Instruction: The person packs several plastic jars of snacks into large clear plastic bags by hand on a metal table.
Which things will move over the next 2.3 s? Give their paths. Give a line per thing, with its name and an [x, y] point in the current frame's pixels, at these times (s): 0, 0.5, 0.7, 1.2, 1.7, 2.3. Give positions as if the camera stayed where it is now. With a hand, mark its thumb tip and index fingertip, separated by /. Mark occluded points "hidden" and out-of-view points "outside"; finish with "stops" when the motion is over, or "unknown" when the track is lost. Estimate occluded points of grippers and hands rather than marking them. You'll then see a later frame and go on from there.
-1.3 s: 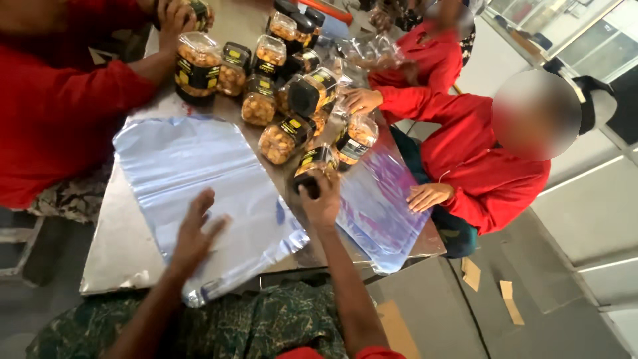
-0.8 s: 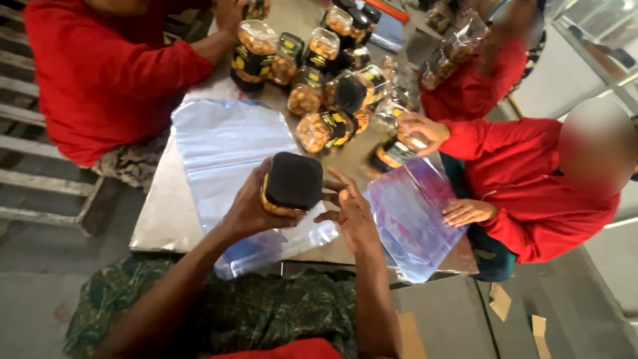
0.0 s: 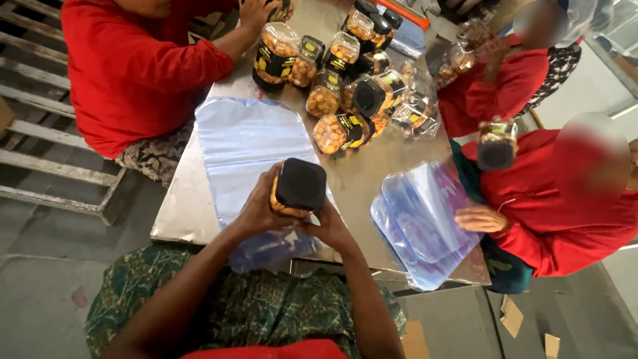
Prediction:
snack jar with black lid: [298, 189] [297, 190] [298, 192] [295, 192] [300, 191] [316, 193]
left hand: [298, 222]/[281, 162] [296, 223]/[276, 160] [297, 213]/[280, 160] [295, 217]/[281, 161] [294, 213]/[285, 160] [276, 248]/[277, 237]
right hand: [299, 229]/[307, 185] [306, 219]/[327, 174] [304, 217]/[319, 179] [313, 211]/[323, 179] [288, 223]/[308, 184] [304, 216]/[330, 185]

